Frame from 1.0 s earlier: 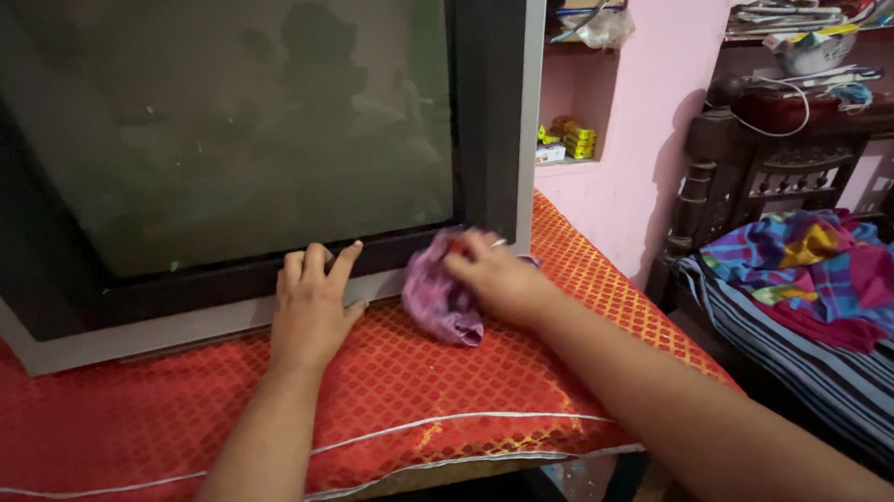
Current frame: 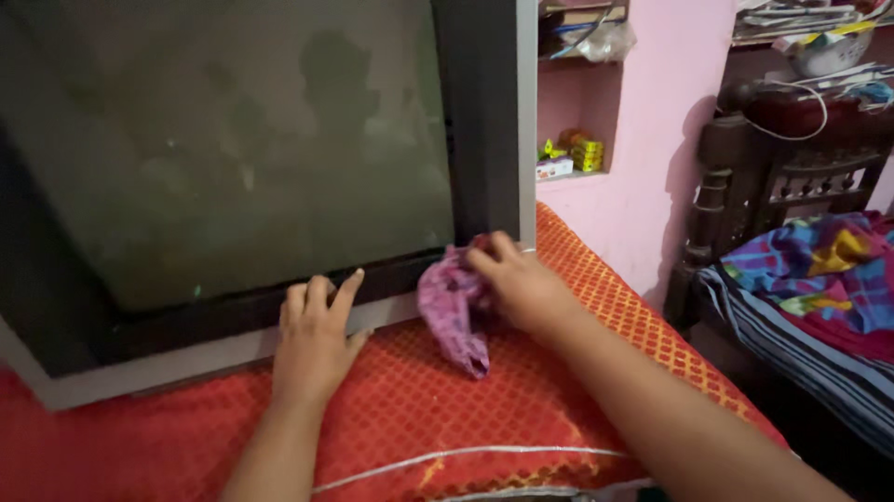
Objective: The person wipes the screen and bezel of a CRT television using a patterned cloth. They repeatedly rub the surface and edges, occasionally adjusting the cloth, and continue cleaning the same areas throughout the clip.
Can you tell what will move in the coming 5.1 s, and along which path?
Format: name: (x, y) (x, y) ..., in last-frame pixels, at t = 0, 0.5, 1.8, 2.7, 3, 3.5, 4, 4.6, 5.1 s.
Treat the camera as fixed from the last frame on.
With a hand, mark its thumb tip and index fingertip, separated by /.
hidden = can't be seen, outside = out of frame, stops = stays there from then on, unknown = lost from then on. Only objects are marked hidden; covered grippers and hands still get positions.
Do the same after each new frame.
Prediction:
pink and purple patterned cloth: (457, 304) (501, 269) (499, 102) (503, 150) (497, 29) (499, 147) (484, 13) (450, 209) (387, 191)
left hand: (365, 334)/(358, 272) (404, 291)/(366, 217) (369, 220)/(352, 62) (370, 223)/(349, 70) (369, 223)/(347, 74) (368, 221)/(341, 74) (369, 220)/(345, 76) (399, 175)/(398, 141) (378, 149)/(325, 113)
right hand: (490, 300)/(471, 260) (526, 259)/(508, 221) (523, 116)/(520, 42) (528, 160)/(517, 85) (522, 35)/outside (521, 153)/(504, 85) (509, 26)/outside (430, 183)/(387, 116) (431, 158)/(400, 137)

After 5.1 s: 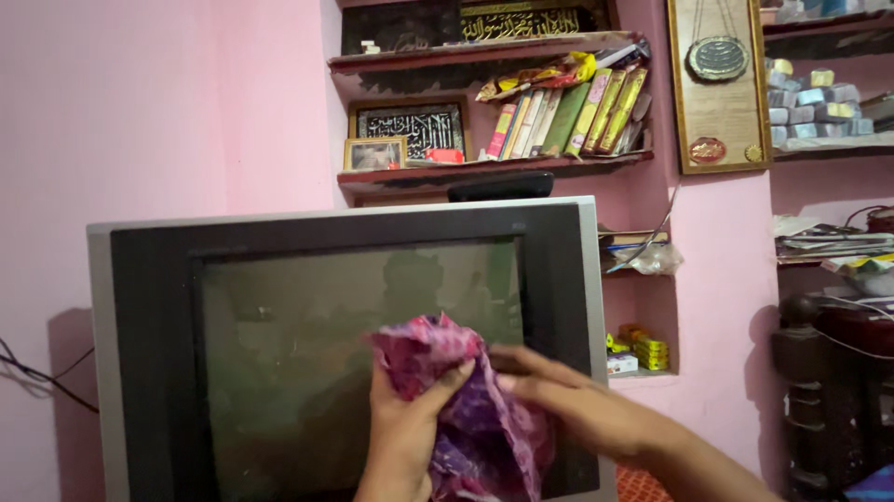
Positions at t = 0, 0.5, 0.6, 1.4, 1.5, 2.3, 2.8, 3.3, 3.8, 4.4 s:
pink and purple patterned cloth: (468, 404) (486, 402) (484, 401) (516, 448) (500, 446) (520, 413) (489, 484) (486, 441) (527, 427) (573, 238)
left hand: (463, 370)/(421, 334) (449, 366)/(425, 357) (439, 363)/(417, 350) (499, 453)/(506, 406) (482, 449)/(488, 403) (432, 453)/(438, 439) (421, 446)/(447, 433) (489, 429)/(490, 400) (515, 408)/(470, 387) (470, 369)/(449, 267)
right hand: (508, 387)/(479, 356) (499, 434)/(501, 381) (503, 423)/(511, 388) (496, 404)/(479, 341) (492, 394)/(491, 327) (515, 402)/(512, 350) outside/(456, 470) (601, 399)/(509, 357) (528, 389)/(488, 401) (518, 260)/(548, 213)

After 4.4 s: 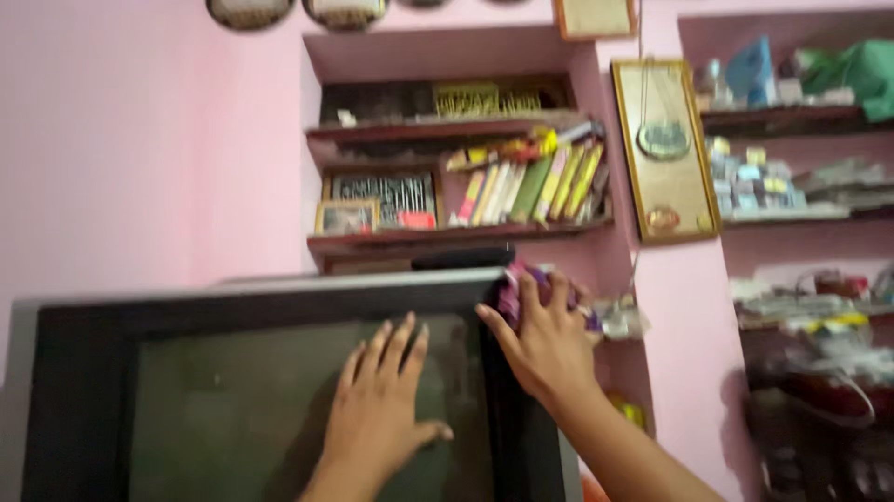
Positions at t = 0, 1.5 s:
pink and purple patterned cloth: (542, 296) (520, 328)
left hand: (443, 434)/(422, 325) (430, 468)/(429, 325)
right hand: (490, 317)/(518, 272) (538, 353)/(502, 323)

